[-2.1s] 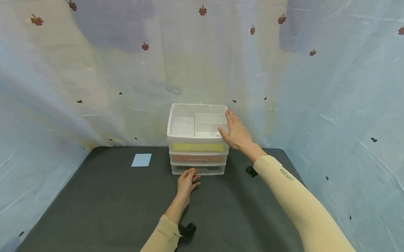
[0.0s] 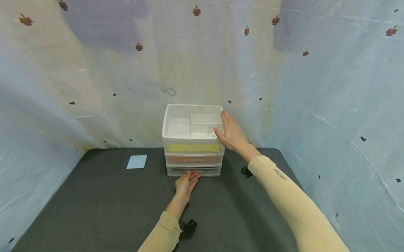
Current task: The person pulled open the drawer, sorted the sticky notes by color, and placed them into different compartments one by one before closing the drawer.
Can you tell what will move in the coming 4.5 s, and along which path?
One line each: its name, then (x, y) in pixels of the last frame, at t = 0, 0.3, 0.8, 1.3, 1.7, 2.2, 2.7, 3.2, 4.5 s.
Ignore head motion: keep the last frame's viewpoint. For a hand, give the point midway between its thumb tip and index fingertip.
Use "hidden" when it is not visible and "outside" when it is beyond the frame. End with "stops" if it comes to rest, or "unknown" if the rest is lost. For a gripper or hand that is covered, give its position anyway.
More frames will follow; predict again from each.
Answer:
clear plastic drawer: (194, 170) (194, 171) (195, 174) (194, 177) (195, 181) (195, 185) (195, 188) stops
left hand: (189, 172) (190, 173) (191, 177) (190, 182) (191, 186) (191, 192) (191, 196) stops

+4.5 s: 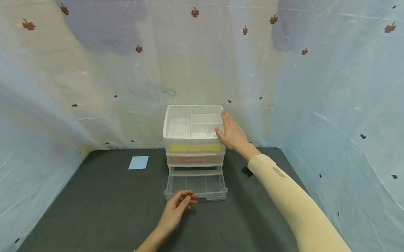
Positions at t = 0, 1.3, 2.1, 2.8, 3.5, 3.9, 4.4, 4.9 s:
left hand: (190, 195) (148, 152) (134, 156) (132, 160) stops

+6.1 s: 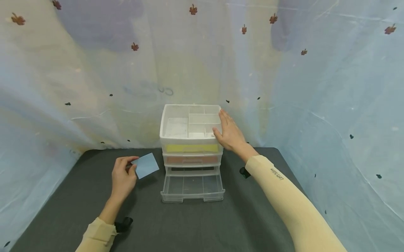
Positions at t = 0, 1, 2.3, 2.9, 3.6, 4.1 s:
light blue sticky note: (146, 166) (179, 170) (209, 184) stops
left hand: (132, 163) (169, 165) (202, 178) (203, 180) (203, 184) (203, 187)

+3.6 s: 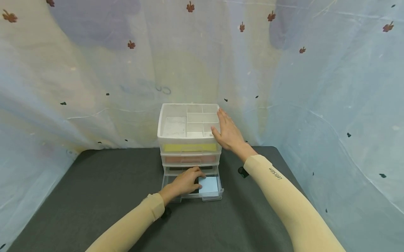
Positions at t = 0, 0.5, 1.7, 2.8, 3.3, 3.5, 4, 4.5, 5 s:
left hand: (202, 184) (201, 186) (188, 160) (168, 124) unknown

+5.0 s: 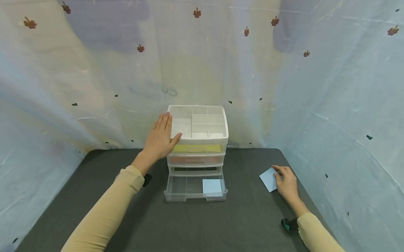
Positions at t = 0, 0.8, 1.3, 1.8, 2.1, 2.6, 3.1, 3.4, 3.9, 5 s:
light blue sticky note: (270, 179) (261, 172) (247, 169) (234, 169) (223, 169) (208, 178) (198, 183) (193, 186) stops
right hand: (273, 171) (262, 164) (248, 161) (233, 162) (223, 163) (205, 171) (194, 178) (189, 179) (187, 178) (186, 182)

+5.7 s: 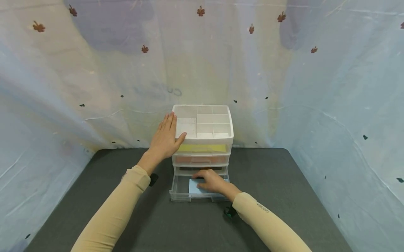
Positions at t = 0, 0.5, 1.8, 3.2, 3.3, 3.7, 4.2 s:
right hand: (191, 183) (191, 176) (199, 195) (198, 199) (198, 199) (197, 197) (197, 195)

